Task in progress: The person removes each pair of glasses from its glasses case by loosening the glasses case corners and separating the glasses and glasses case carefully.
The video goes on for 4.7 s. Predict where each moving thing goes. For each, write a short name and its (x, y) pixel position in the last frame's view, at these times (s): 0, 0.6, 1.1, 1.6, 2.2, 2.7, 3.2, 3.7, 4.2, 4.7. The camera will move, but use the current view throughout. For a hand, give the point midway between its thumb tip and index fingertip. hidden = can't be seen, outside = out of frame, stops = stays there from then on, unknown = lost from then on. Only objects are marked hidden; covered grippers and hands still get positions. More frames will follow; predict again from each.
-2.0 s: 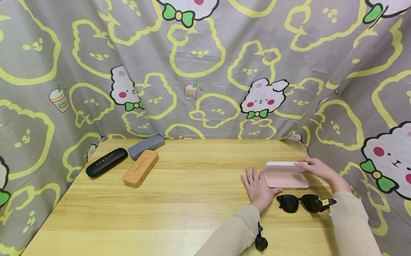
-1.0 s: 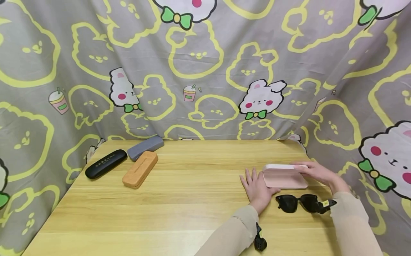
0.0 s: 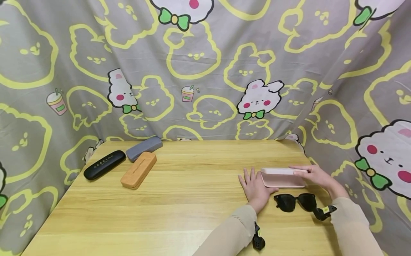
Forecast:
right hand: (294, 171) (295, 174) (295, 176) (295, 178) (295, 179) (293, 180) (294, 177) (297, 170) (292, 167) (280, 162)

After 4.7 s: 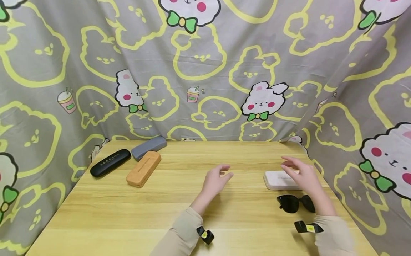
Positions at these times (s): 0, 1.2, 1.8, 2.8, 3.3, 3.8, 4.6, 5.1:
orange glasses case: (144, 169) (144, 169) (144, 169) (144, 167) (145, 167) (145, 166) (148, 165) (153, 163)
left hand: (233, 170) (178, 151) (146, 151) (137, 168) (138, 172) (138, 172) (142, 171) (148, 167)
right hand: (284, 162) (218, 157) (196, 154) (171, 159) (163, 160) unknown

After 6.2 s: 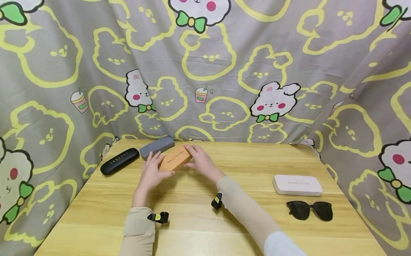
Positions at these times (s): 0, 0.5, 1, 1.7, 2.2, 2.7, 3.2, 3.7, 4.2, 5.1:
orange glasses case: (175, 159) (184, 159) (196, 162) (213, 162) (225, 165) (233, 169) (241, 176) (244, 178) (246, 180) (253, 181)
left hand: (169, 164) (178, 164) (190, 167) (206, 165) (219, 168) (226, 171) (234, 176) (236, 180) unknown
right hand: (184, 156) (194, 157) (206, 160) (223, 162) (235, 166) (242, 170) (249, 177) (250, 181) (252, 183) (260, 184)

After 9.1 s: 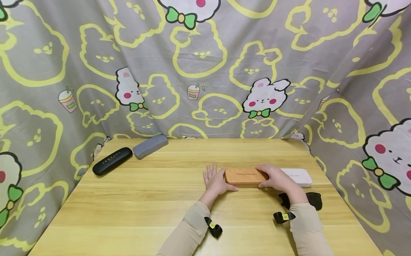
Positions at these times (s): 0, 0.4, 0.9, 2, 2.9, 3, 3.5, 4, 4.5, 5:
right hand: (258, 177) (258, 176) (258, 175) (259, 172) (259, 168) (259, 167) (259, 164) (258, 163) (259, 165) (262, 169)

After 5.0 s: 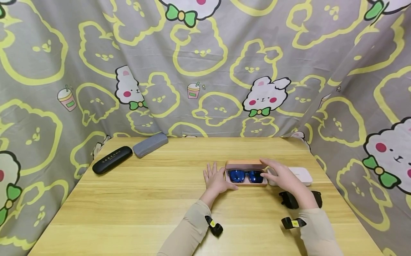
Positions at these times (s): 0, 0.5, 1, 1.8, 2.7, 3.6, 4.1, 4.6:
right hand: (262, 168) (263, 169) (263, 173) (257, 178) (253, 176) (253, 176) (254, 176) (257, 174)

